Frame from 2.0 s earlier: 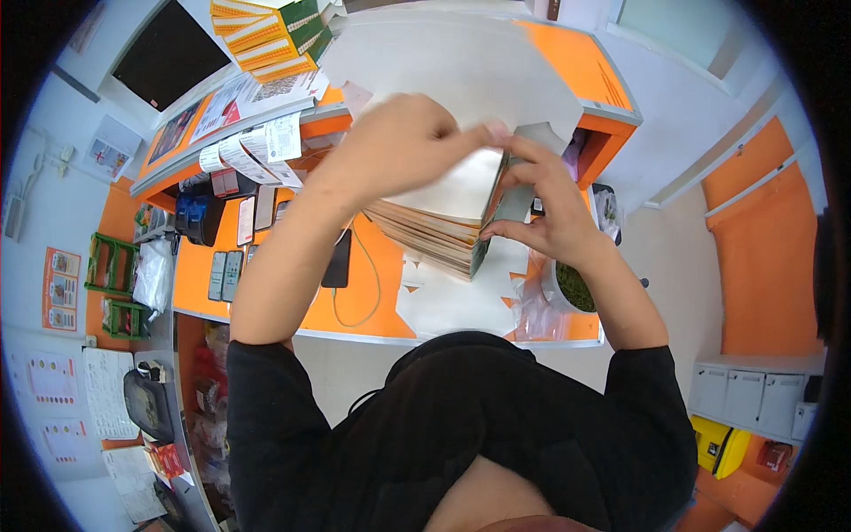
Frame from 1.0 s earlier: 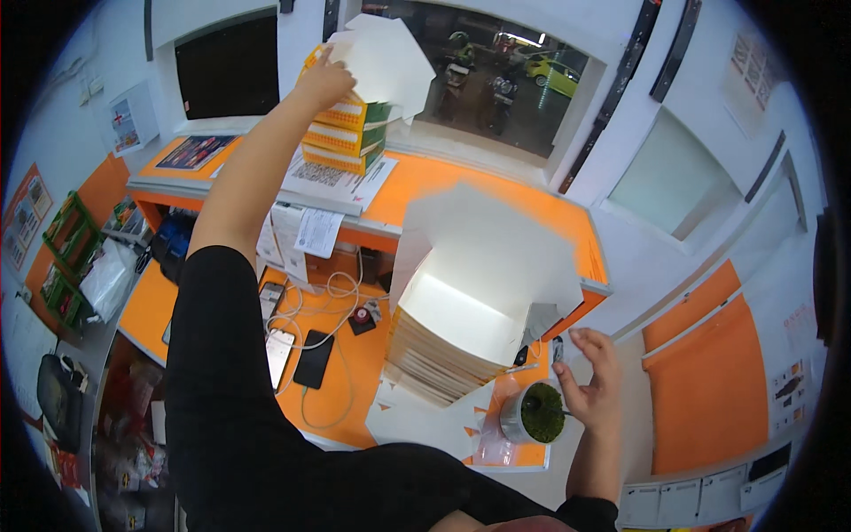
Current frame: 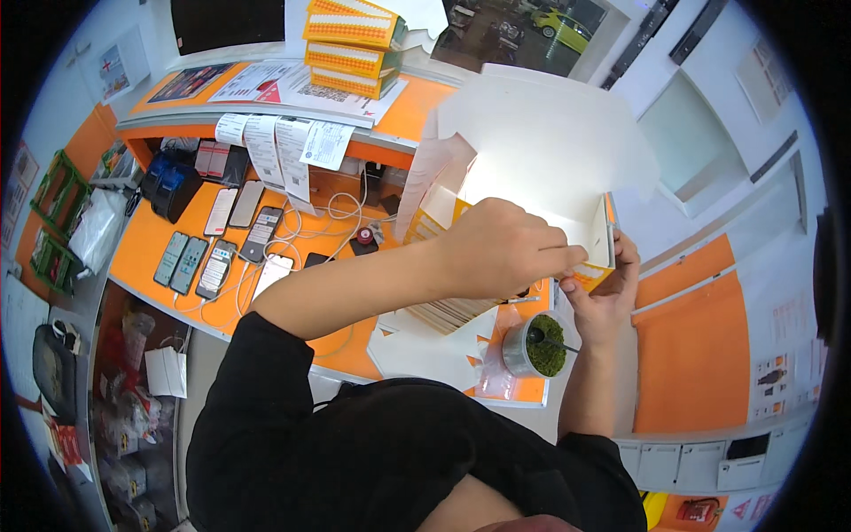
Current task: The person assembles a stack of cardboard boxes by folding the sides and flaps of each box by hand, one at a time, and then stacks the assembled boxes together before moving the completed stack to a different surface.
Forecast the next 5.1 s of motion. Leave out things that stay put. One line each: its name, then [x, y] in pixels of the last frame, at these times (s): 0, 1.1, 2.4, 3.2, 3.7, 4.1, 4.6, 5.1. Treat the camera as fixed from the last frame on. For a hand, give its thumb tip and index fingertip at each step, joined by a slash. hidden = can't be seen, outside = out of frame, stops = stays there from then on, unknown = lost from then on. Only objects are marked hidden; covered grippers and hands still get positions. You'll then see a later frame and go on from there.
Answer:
yellow and white cardboard box: [539, 206] [509, 232] [484, 232] [482, 213] [485, 214] [485, 214] [485, 214] hidden
yellow and white cardboard box: [356, 11] [356, 11] [356, 11] [362, 23] [366, 30] [363, 16] [419, 67] [530, 208]
yellow and white cardboard box: [352, 31] [352, 31] [352, 31] [352, 31] [356, 33] [359, 35] [354, 58] [344, 120]
left hand: [549, 270]/[572, 257] [535, 227]/[507, 218] [539, 222]/[516, 211] [513, 282]/[537, 257] [367, 53]/[363, 46] [341, 9]/outside outside [453, 192]/[460, 154]
right hand: [561, 276]/[608, 244] [518, 285]/[535, 258] [523, 284]/[528, 269] [519, 288]/[524, 275] [538, 276]/[545, 239] [559, 287]/[586, 224] [601, 224]/[658, 175] [560, 276]/[622, 207]

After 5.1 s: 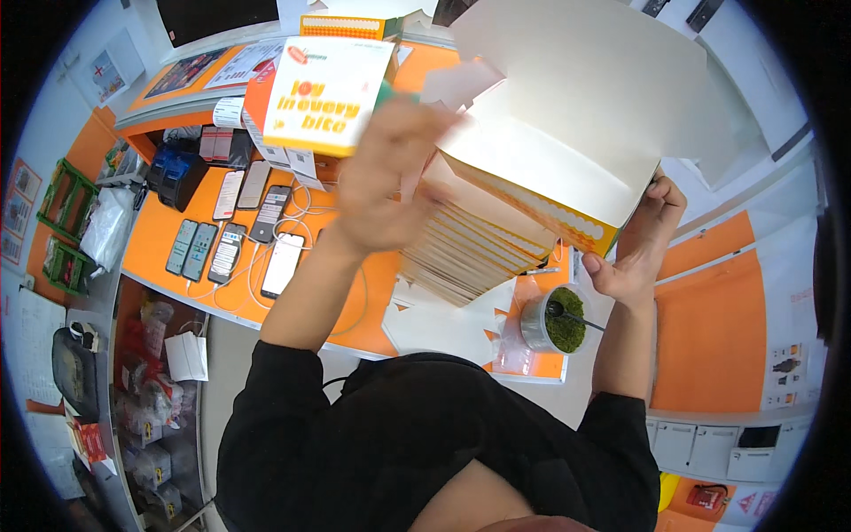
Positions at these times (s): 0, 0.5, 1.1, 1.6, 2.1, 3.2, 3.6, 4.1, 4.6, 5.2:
yellow and white cardboard box: [545, 180] [510, 168] [513, 179] [501, 179] [504, 197] [494, 193] [504, 197] [525, 196] [543, 200] [504, 197]
yellow and white cardboard box: [326, 96] [330, 220] stops
left hand: [456, 166]/[461, 123] [416, 185]/[410, 136] [428, 169]/[418, 140] [456, 114]/[460, 86] [566, 186]/[538, 176] [511, 182]/[497, 148] [464, 230]/[471, 205] [550, 193]/[513, 196] [587, 173]/[542, 171] [425, 213]/[417, 179]
right hand: [578, 255]/[646, 181] [548, 247]/[592, 183] [575, 250]/[581, 225] [558, 229]/[562, 214] [550, 232]/[564, 221] [532, 261]/[554, 223] [541, 254]/[556, 220] [546, 230]/[547, 220] [564, 231]/[572, 200] [527, 263]/[548, 241]

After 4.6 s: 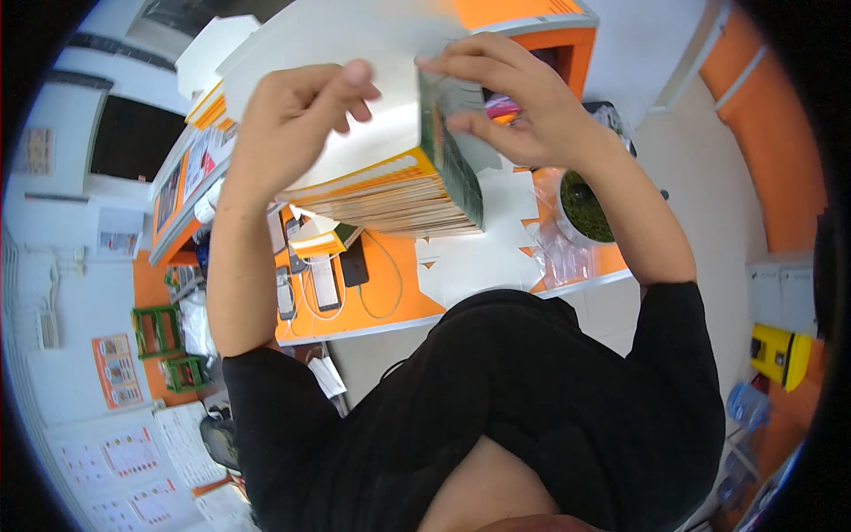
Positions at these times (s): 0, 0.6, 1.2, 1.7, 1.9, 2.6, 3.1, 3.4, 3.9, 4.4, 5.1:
yellow and white cardboard box: [372, 133] [337, 164] [293, 166] [293, 166] [293, 166] hidden hidden hidden hidden hidden hidden
yellow and white cardboard box: [206, 96] [206, 96] [206, 96] [214, 73] [157, 118] [374, 114] [426, 84] [380, 82] [377, 107] [352, 143] [375, 136]
left hand: [378, 71]/[368, 100] [330, 206]/[304, 186] [305, 169]/[288, 150] [208, 92]/[202, 81] [161, 133]/[141, 126] [381, 178]/[387, 131] [421, 198]/[426, 146] [389, 148]/[377, 98] [307, 124]/[290, 104] [398, 81]/[367, 93] [418, 75]/[389, 69]
right hand: [457, 129]/[430, 94] [452, 185]/[447, 152] [460, 168]/[441, 125] [475, 143]/[450, 50] [492, 131]/[476, 26] [473, 139]/[448, 38] [510, 118]/[496, 25] [485, 106]/[473, 13] [437, 161]/[440, 82] [450, 181]/[440, 113] [454, 182]/[455, 138]

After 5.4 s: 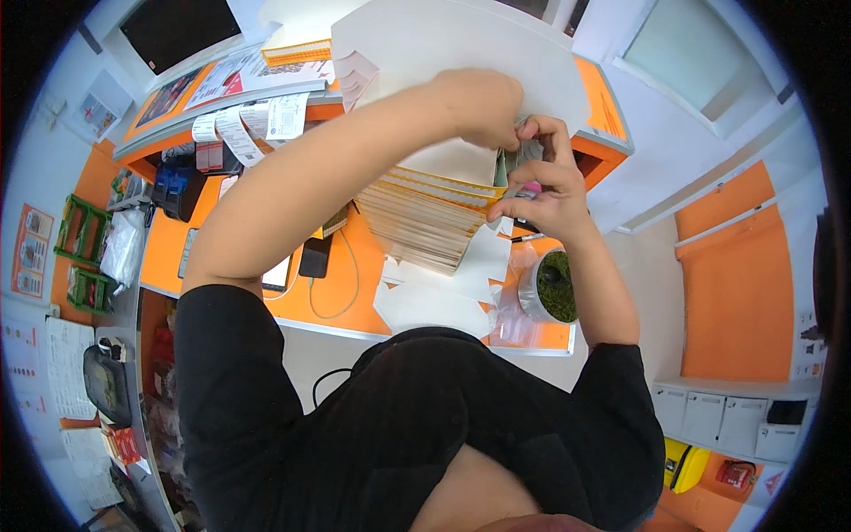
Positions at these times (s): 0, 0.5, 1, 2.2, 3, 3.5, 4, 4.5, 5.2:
yellow and white cardboard box: [332, 222] [332, 222] [307, 204] [461, 89] [456, 99] [454, 119] [449, 129] [443, 132] [436, 111]
yellow and white cardboard box: [445, 160] [447, 145] [429, 143] hidden hidden hidden hidden hidden hidden
yellow and white cardboard box: [300, 40] [300, 40] [300, 40] [300, 40] [300, 40] [300, 40] [300, 40] [300, 40] [319, 37]
left hand: [513, 148]/[486, 123] [394, 173]/[392, 148] [295, 164]/[298, 140] [549, 171]/[580, 151] [495, 160]/[522, 121] [473, 174]/[512, 139] [535, 118]/[486, 122] [523, 129]/[479, 133] [297, 50]/[309, 25]
right hand: [489, 218]/[506, 182] [508, 185]/[519, 172] [576, 193]/[581, 142] [520, 163]/[589, 98] [505, 198]/[513, 174] [499, 192]/[505, 165] [502, 184]/[556, 122] [493, 192]/[517, 155] [493, 192]/[530, 127]

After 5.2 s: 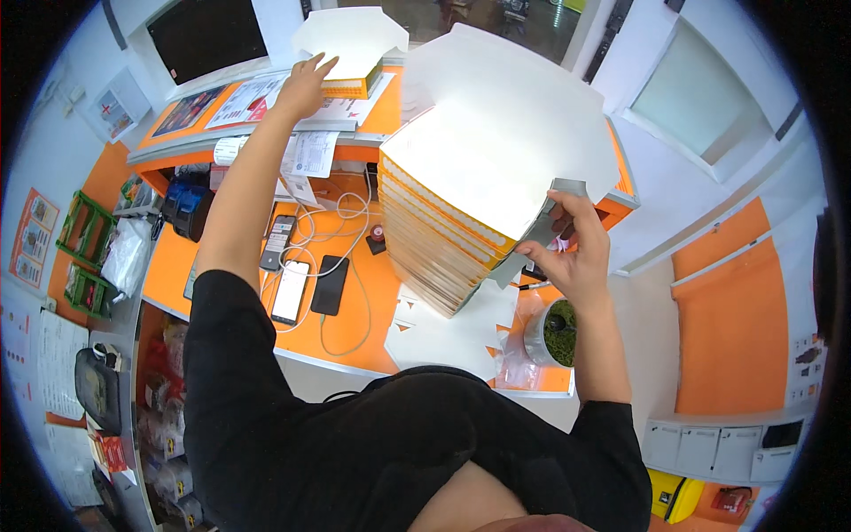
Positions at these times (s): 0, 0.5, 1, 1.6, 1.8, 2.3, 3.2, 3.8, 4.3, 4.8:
yellow and white cardboard box: [346, 73] [309, 20] [525, 120] [519, 145] [520, 136] [509, 151] [517, 181] [497, 186] [486, 171] [493, 164]
left hand: [322, 84]/[336, 59] [292, 42]/[286, 24] [487, 125]/[488, 104] [468, 142]/[469, 122] [470, 138]/[471, 118] [455, 145]/[460, 124] [503, 210]/[502, 192] [584, 159]/[498, 159] [556, 160]/[529, 143] [485, 136]/[452, 126]
right hand: [515, 249]/[551, 188] [562, 241]/[619, 181] [547, 211]/[566, 186] [522, 237]/[570, 190] [519, 239]/[576, 202] [519, 238]/[566, 201] [514, 244]/[530, 229] [506, 259]/[527, 228] [520, 243]/[544, 207] [525, 236]/[556, 179]

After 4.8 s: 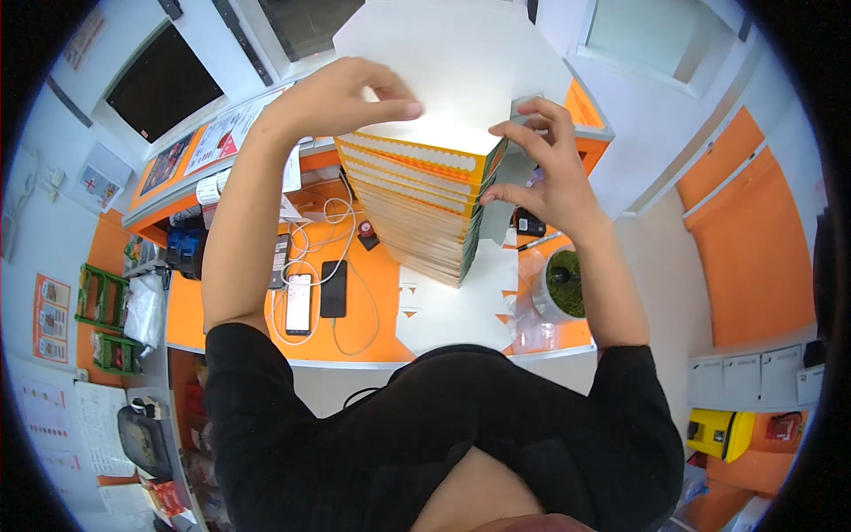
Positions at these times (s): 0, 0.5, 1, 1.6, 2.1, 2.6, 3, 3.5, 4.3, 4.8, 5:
tall stack of nested cardboard boxes: [419, 206] [419, 206] [414, 179] [478, 223] [736, 403] [755, 339] [759, 273] [709, 262] [624, 234] [613, 216] [613, 216]
left hand: [417, 107]/[391, 108] [288, 109]/[311, 84] [374, 207]/[379, 210] [302, 272]/[337, 182] [686, 440]/[731, 377] [721, 369]/[735, 303] [723, 315]/[730, 255] [688, 257]/[677, 249] [601, 233]/[601, 237] [602, 246]/[598, 249] [677, 285]/[672, 284]
right hand: [488, 192]/[498, 127] [491, 210]/[545, 122] [442, 260]/[484, 226] [482, 294]/[526, 234] [688, 424]/[699, 399] [721, 380]/[740, 366] [721, 333]/[745, 322] [720, 271]/[702, 268] [631, 240]/[622, 241] [633, 244]/[629, 245] [703, 276]/[698, 277]

